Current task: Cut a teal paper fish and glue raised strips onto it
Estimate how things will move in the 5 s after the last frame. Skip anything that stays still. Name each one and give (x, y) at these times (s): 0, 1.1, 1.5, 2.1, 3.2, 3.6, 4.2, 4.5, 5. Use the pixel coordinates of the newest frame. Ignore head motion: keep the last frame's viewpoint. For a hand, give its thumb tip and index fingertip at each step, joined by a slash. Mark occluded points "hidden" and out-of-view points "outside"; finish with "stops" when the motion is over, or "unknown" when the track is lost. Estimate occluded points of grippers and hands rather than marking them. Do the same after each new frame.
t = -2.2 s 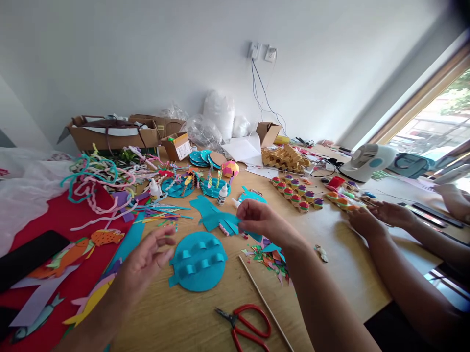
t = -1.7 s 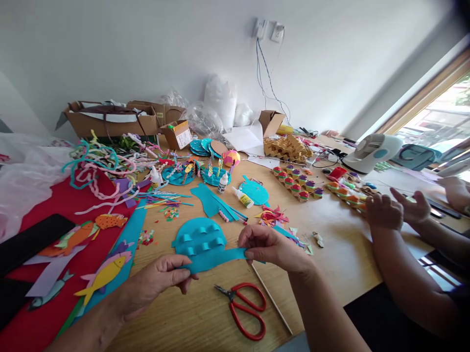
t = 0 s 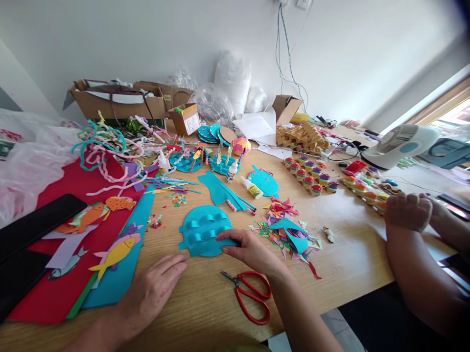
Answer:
left hand: (175, 273)/(193, 267) (184, 267)/(199, 262) (182, 265)/(200, 261) (183, 268)/(202, 262) (187, 265)/(209, 250) stops
right hand: (221, 251)/(214, 242) (225, 246)/(215, 239) (228, 250)/(217, 239) (223, 253)/(214, 249) (222, 250)/(212, 252) (227, 249)/(216, 245) (226, 249)/(219, 250) (224, 249)/(215, 250) (218, 250)/(212, 252)

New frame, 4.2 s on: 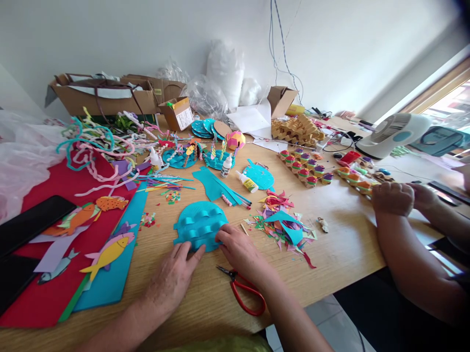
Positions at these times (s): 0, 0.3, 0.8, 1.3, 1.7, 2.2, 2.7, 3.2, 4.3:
teal paper strip: (208, 241) (207, 241) (206, 240) (204, 242) (204, 242) (208, 241) (209, 241) (212, 242) (212, 263)
left hand: (183, 259)/(203, 246) (182, 259)/(205, 245) (182, 260)/(205, 245) (181, 262)/(203, 247) (184, 260)/(202, 248) (182, 260)/(200, 247) (182, 260)/(201, 248) (180, 260)/(201, 248) (177, 273)/(195, 261)
right hand: (222, 243)/(214, 245) (220, 244)/(211, 245) (214, 246)/(207, 248) (215, 246)/(207, 248) (215, 247)/(207, 249) (220, 241)/(220, 244) (226, 242)/(222, 238) (228, 244)/(226, 239) (232, 288)/(227, 286)

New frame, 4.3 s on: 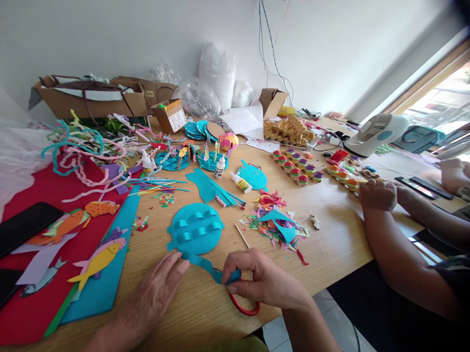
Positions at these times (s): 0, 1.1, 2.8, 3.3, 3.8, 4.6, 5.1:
teal paper strip: (206, 265) (210, 295) (182, 278) hidden hidden (185, 283) (185, 283)
glue bottle with yellow label: (242, 183) (242, 183) hidden (241, 174) (244, 175) (211, 250) (230, 237)
left hand: (171, 277)/(189, 264) (186, 293)/(192, 303) (161, 288)/(180, 271) unknown
right hand: (225, 289)/(221, 287) (220, 309)/(217, 305) (224, 180)/(227, 172) (233, 177)/(233, 173) (243, 182)/(246, 178) (209, 269)/(218, 241) (221, 249)/(229, 230)

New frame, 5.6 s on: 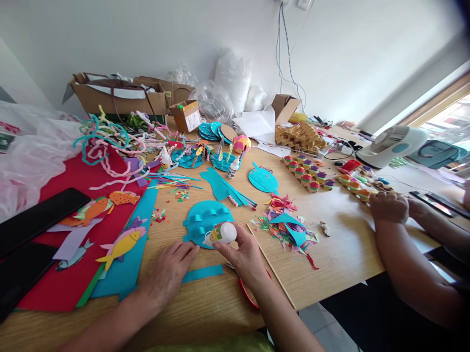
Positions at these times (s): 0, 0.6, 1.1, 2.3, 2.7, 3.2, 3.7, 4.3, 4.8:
right hand: (213, 241)/(217, 237) (207, 241)/(215, 239) (206, 241)/(213, 240) (207, 239)/(213, 236) (207, 240)/(213, 236) (203, 241)/(211, 241) (207, 238)/(215, 243) stops

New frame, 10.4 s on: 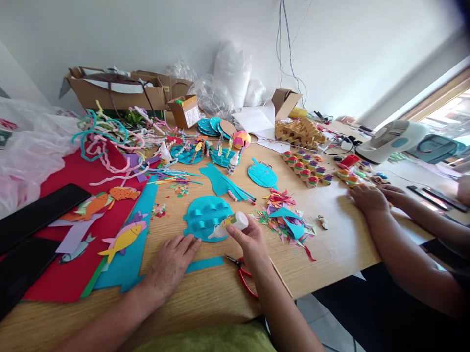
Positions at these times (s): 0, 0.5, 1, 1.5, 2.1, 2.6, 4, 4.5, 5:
right hand: (226, 226)/(229, 223) (228, 229)/(235, 229) (223, 232)/(229, 230) stops

